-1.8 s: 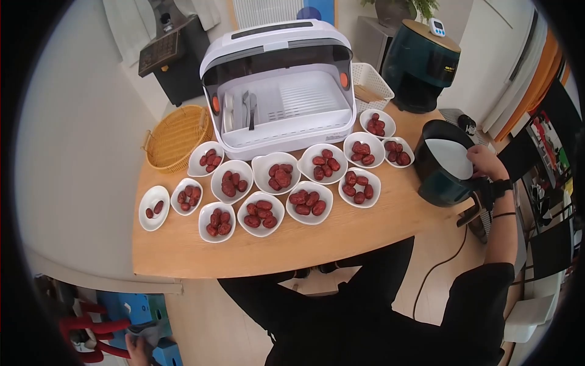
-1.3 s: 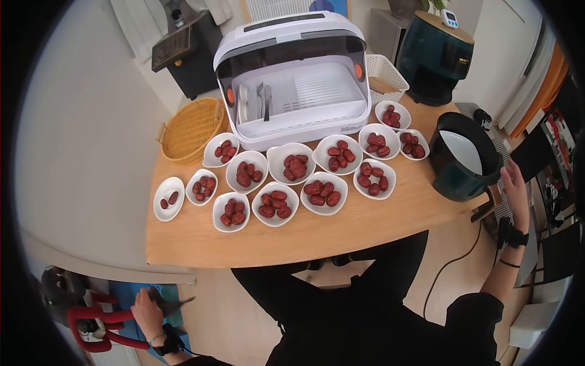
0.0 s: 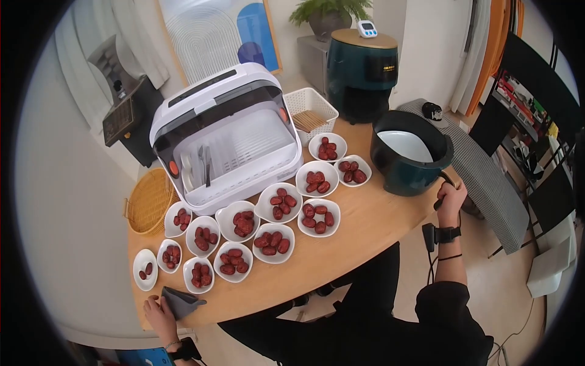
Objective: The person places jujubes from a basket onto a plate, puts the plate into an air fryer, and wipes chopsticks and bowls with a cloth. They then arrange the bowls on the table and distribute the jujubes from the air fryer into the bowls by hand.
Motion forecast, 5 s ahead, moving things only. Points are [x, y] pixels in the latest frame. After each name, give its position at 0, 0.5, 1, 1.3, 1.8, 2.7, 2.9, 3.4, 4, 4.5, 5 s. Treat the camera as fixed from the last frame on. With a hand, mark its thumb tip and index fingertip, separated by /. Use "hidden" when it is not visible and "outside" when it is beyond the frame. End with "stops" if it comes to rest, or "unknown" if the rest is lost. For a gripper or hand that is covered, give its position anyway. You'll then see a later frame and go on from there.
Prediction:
white squarish plate: [406, 146] [389, 111] hidden hidden hidden hidden hidden hidden hidden hidden hidden
dark green air fryer drawer: [410, 156] [395, 122] [375, 105] [368, 101] stops
white round saucer: [145, 270] [145, 270] [145, 270] [145, 270] [145, 270] [145, 270] [145, 270] [145, 270] [145, 270] [145, 269] [132, 248]
small white squarish bowl: [353, 171] [353, 171] [353, 171] [353, 171] [353, 171] [353, 171] [354, 172] [356, 177] [343, 184] stops
left hand: [161, 298]/[154, 297] [169, 296]/[168, 301] [168, 299]/[169, 303] [168, 299]/[169, 303] [167, 299]/[168, 303] [168, 299]/[169, 304] [169, 300]/[170, 304] [168, 299]/[169, 304] [170, 299]/[169, 302] [146, 283]/[152, 286] [125, 263]/[130, 262]
right hand: [444, 184]/[447, 181] [427, 140]/[429, 139] [401, 115]/[403, 112] [390, 108]/[392, 105] [388, 105]/[389, 102] [365, 165]/[361, 164] [370, 167]/[362, 166] [373, 171]/[365, 169] [347, 133]/[341, 131] [349, 139]/[346, 137] [346, 141]/[343, 140]

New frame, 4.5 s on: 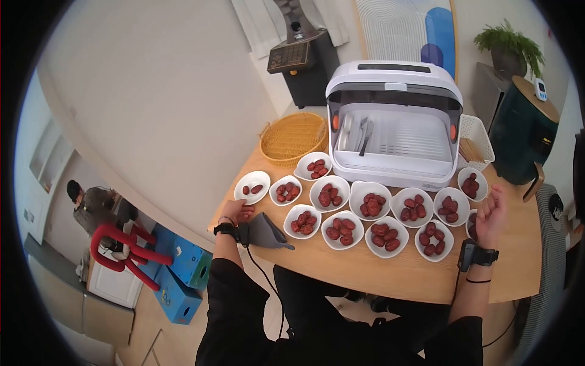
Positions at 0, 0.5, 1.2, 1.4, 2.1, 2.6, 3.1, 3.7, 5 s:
gray cloth: [266, 232] [266, 232] [266, 232] [266, 232] [266, 232] [266, 232] [269, 233] [287, 254] [527, 196]
white round saucer: [252, 188] [253, 165] [265, 147] [257, 168] [258, 184] stops
left hand: [245, 199]/[248, 204] [238, 173]/[243, 175] [251, 150]/[254, 153] [243, 178]/[247, 181] [268, 197]/[260, 193] [276, 200]/[269, 191] [252, 227]/[248, 212] [262, 260]/[263, 247] [297, 298]/[305, 280]
right hand: [496, 190]/[494, 186] [493, 190]/[491, 187] [487, 189]/[487, 185] [486, 189]/[485, 186] [484, 188]/[483, 187] [490, 189]/[488, 186] [491, 189]/[489, 186] [410, 273]/[415, 240] [537, 218]/[521, 226]

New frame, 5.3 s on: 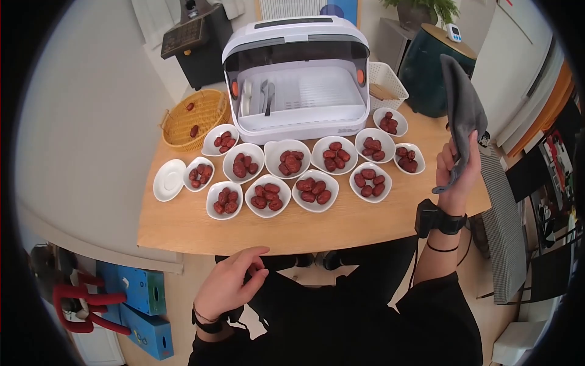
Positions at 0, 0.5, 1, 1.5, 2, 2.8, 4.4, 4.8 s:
gray cloth: [463, 112] [460, 119] [452, 120] [264, 244] [174, 221] [162, 222] stops
left hand: [265, 275]/[265, 252] [266, 271]/[265, 252] [267, 268]/[266, 250] [251, 258]/[245, 230] [155, 230]/[158, 219] [202, 194]/[199, 190] [197, 191]/[191, 191] [215, 224]/[217, 214]
right hand: [476, 131]/[462, 143] [474, 137]/[459, 147] [465, 139]/[453, 148] [279, 257]/[270, 240] [377, 174]/[369, 168] [451, 118]/[447, 111] [440, 119]/[433, 114] [438, 119]/[432, 115]

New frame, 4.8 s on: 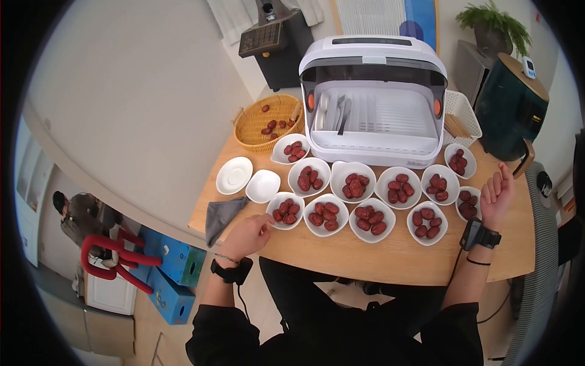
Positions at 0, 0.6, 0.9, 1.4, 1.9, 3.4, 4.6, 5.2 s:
white squarish bowl: [285, 210] [265, 189] [249, 128] [249, 146] [272, 198] [276, 207] stops
white round bowl with tab handle: [291, 149] [291, 149] [291, 149] [291, 149] [291, 149] [238, 112] [277, 162] [277, 162]
white round bowl with tab handle: [309, 178] [309, 178] [309, 178] [309, 178] [309, 178] [309, 178] [311, 176] [267, 118]
left hand: [267, 230]/[272, 221] [259, 208]/[252, 199] [252, 139]/[247, 135] [246, 158]/[237, 153] [264, 218]/[260, 209] [245, 125]/[241, 122] [301, 201]/[300, 197] [256, 131]/[255, 130]
right hand: [506, 168]/[501, 163] [503, 167]/[497, 163] [504, 167]/[498, 163] [506, 168]/[500, 164] [503, 171]/[498, 182] [497, 167]/[492, 181] stops

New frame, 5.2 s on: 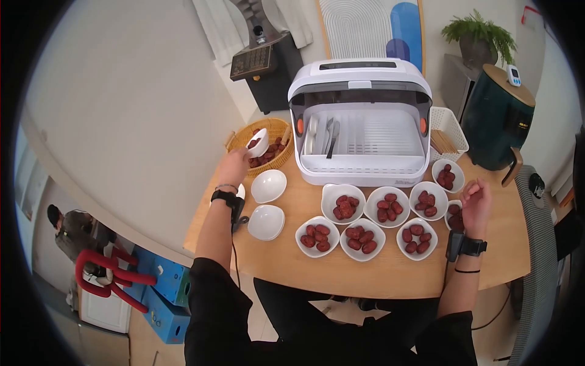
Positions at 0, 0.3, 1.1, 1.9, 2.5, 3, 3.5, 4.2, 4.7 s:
white round bowl with tab handle: [258, 143] [256, 139] [267, 190] [267, 186] [267, 186] [267, 186] hidden hidden hidden
white round bowl with tab handle: [343, 203] [343, 203] [343, 203] [308, 198] [250, 134] [262, 191] [267, 183] stops
white squarish bowl: [317, 237] [317, 237] [317, 237] [317, 237] [317, 237] [317, 237] [317, 237] [311, 246] [295, 238]
left hand: [248, 156]/[246, 154] [247, 150]/[252, 152] [282, 214]/[287, 203] [295, 214]/[291, 204] [243, 137]/[247, 144] [259, 204]/[250, 198] [264, 204]/[260, 199] [294, 258]/[297, 250] [292, 258]/[289, 247]
right hand: [481, 178]/[475, 194] [480, 178]/[475, 194] [477, 178]/[472, 193] [475, 178]/[471, 194] [474, 178]/[470, 193] [473, 178]/[468, 194] [468, 179]/[462, 196] [408, 242]/[406, 257] [384, 250]/[387, 267]

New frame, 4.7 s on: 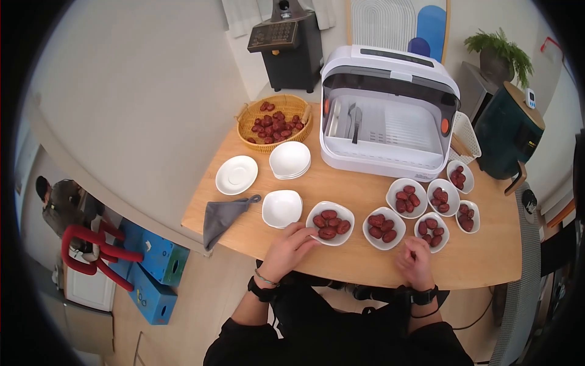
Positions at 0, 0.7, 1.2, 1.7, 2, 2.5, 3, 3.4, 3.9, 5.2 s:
white squarish bowl: [330, 223] [275, 103] [278, 187] [292, 209] [292, 209] [292, 209] [292, 209] [292, 209] [292, 209] hidden
white squarish bowl: [384, 228] [384, 228] [384, 228] [384, 228] [389, 230] [360, 228] [281, 115] [270, 112] [275, 203] [275, 203]
left hand: [317, 243]/[315, 232] [264, 108]/[269, 113] [267, 206]/[262, 199] [314, 233]/[317, 220] [364, 237]/[369, 228] [346, 245]/[347, 233] [276, 122]/[272, 123] [266, 120]/[266, 124] [275, 221]/[267, 213] [214, 229]/[202, 217]
right hand: [408, 240]/[410, 257] [407, 244]/[409, 259] [406, 247]/[408, 260] [406, 247]/[407, 258] [406, 247]/[407, 258] [406, 249]/[407, 261] [406, 248]/[406, 260] [405, 248]/[410, 261] [403, 250]/[405, 261] [400, 250]/[402, 262]

